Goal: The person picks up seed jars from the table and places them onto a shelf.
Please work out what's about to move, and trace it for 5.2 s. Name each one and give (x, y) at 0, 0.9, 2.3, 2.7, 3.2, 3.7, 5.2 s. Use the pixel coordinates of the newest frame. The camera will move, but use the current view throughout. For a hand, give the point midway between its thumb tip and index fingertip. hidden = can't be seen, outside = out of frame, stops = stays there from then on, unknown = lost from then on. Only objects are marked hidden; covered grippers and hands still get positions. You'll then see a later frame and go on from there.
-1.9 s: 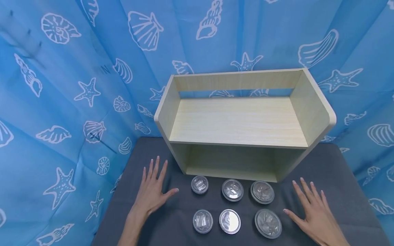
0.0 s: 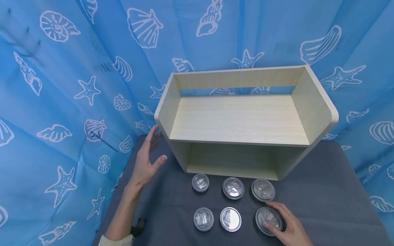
clear plastic seed jar with lid: (269, 221) (269, 221) (270, 210) (268, 199) (266, 189) (256, 176) (232, 136)
left hand: (165, 140) (162, 123) (165, 108) stops
right hand: (268, 214) (267, 218) (266, 207) (266, 197) (264, 187) (253, 175) (227, 135)

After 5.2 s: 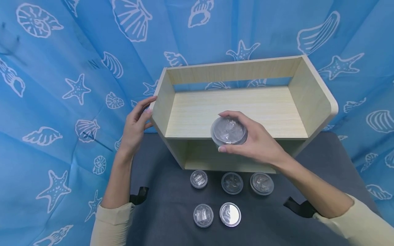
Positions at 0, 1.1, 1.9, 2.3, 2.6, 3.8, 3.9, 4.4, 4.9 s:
clear plastic seed jar with lid: (229, 133) (201, 109) (188, 106) stops
right hand: (224, 132) (199, 106) (187, 103) (187, 102) (186, 102) (195, 102) (197, 102) (211, 109) (227, 119)

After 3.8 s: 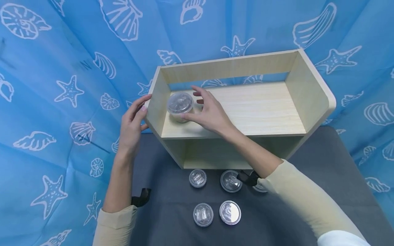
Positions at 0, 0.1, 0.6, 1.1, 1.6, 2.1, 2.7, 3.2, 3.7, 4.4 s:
right hand: (190, 101) (192, 102) (206, 108) (223, 118) (241, 129) (266, 141) (272, 160) (271, 169) (269, 174) (267, 177)

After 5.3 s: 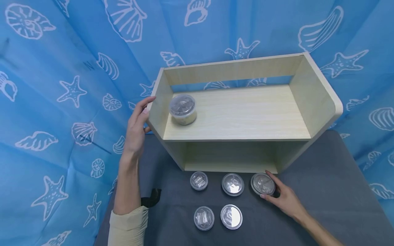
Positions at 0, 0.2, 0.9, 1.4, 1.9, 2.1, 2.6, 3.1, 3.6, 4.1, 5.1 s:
clear plastic seed jar with lid: (263, 184) (263, 184) (262, 183) (265, 177) (264, 173) (267, 170) (268, 167) (262, 162) (254, 150) (247, 137) (235, 115)
right hand: (267, 183) (267, 183) (266, 182) (269, 174) (270, 170) (272, 168) (273, 164) (267, 159) (260, 147) (251, 135) (239, 111)

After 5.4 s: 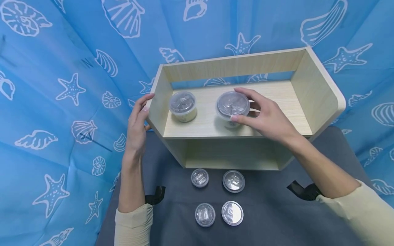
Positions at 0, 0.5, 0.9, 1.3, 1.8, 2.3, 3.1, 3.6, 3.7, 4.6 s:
right hand: (237, 104) (235, 99) (234, 98) (233, 98) (235, 96) (242, 100) (256, 118) (262, 131) (263, 134) (258, 164)

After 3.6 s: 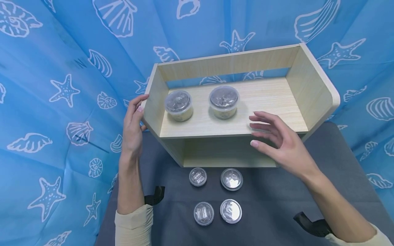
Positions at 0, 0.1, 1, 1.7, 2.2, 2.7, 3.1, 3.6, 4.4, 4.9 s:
clear plastic seed jar with lid: (231, 179) (231, 179) (231, 179) (231, 179) (231, 179) (231, 179) (231, 179) (231, 179) (236, 177) (243, 173)
right hand: (257, 129) (259, 132) (255, 162) (248, 171) (244, 174) (239, 174) (235, 177) (234, 178) (240, 175) (247, 170)

